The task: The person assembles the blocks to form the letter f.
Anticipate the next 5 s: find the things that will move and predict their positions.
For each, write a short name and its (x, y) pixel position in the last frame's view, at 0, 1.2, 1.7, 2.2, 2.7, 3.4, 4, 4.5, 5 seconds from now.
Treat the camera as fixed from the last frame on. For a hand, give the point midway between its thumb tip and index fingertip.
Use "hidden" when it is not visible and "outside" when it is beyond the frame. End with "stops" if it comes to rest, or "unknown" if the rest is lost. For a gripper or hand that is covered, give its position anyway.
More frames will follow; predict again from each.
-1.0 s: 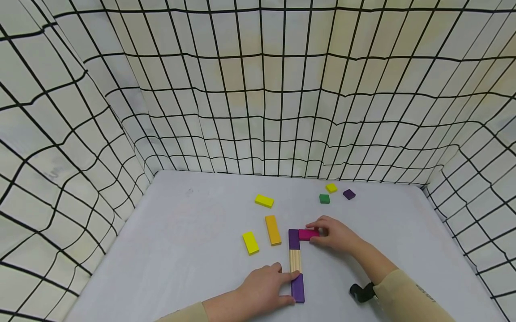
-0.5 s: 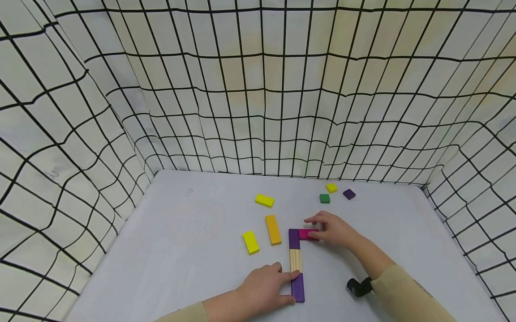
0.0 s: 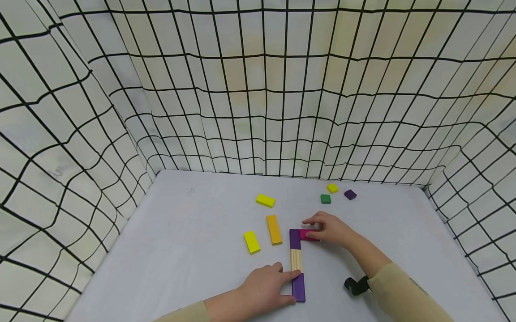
long orange block: (274, 230) (274, 230) (274, 230) (274, 230) (274, 230) (277, 230) (277, 218) (266, 212) (261, 212)
left hand: (290, 287) (289, 285) (278, 258) (260, 228) (266, 220) (270, 220) (267, 216) (255, 211) (251, 212)

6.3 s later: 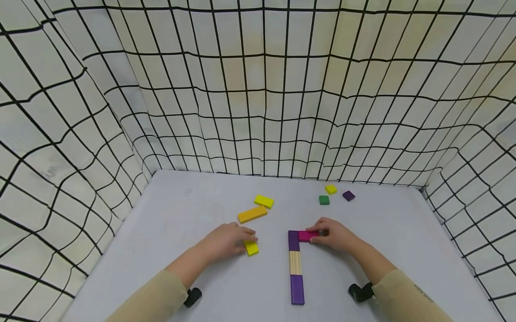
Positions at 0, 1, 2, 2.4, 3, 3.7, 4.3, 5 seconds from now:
yellow rectangular block: (252, 246) (254, 243) (274, 234) (276, 234) stops
left hand: (242, 245) (245, 244) (265, 234) (266, 233) (265, 234) (268, 235) (268, 235) (257, 221)

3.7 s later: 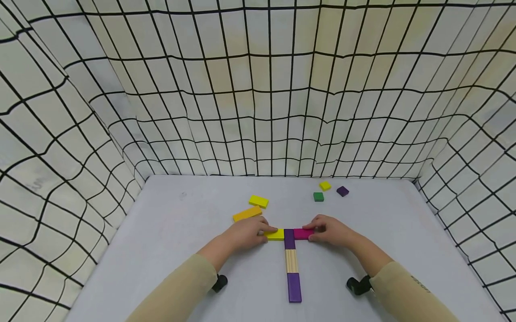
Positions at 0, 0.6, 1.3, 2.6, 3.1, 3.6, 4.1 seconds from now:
left hand: (263, 235) (263, 235) (252, 221) (238, 215) (238, 215) stops

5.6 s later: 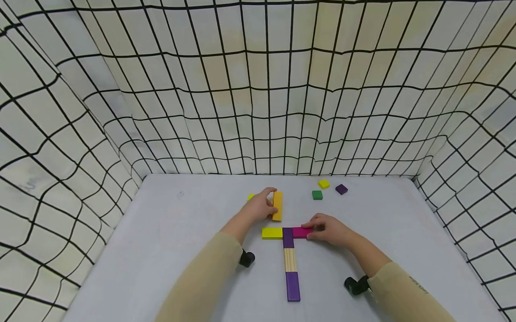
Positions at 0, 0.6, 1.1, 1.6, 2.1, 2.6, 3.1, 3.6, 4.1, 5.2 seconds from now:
long orange block: (277, 207) (285, 213) stops
yellow rectangular block: (252, 197) (252, 197) (252, 197) (252, 197) (252, 197) (252, 197) (252, 197) (259, 200) stops
left hand: (268, 199) (274, 207) (276, 209) (277, 211) (277, 212) (270, 207) (262, 203) (252, 200) (247, 198) (246, 201)

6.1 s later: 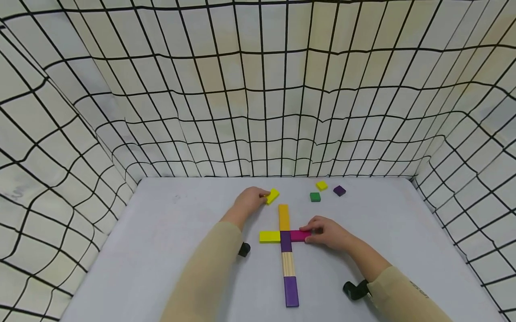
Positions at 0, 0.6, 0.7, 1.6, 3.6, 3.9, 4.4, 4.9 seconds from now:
yellow rectangular block: (272, 196) (279, 193) (280, 193) (289, 195) stops
left hand: (259, 197) (267, 194) (268, 194) (275, 195) (275, 196) (271, 201) (259, 216) (255, 228)

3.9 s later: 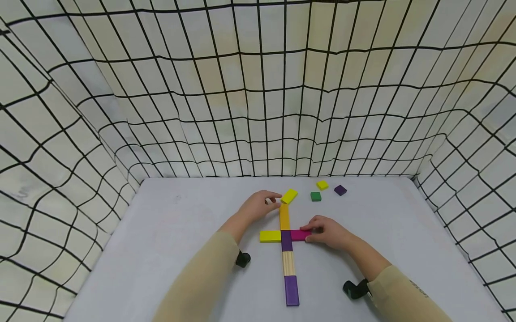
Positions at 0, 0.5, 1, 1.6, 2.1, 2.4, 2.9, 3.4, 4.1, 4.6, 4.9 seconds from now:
small green block: (316, 197) (316, 197) (316, 197) (316, 197) (316, 197) (316, 197) (316, 197) (315, 197) (311, 194) (305, 191) (302, 189)
left hand: (272, 201) (260, 215) (256, 228) (259, 235) stops
right hand: (291, 233) (291, 234) (291, 233) (291, 234) (292, 231) (296, 226) (305, 204) (307, 196) (301, 193) (296, 189) (295, 188)

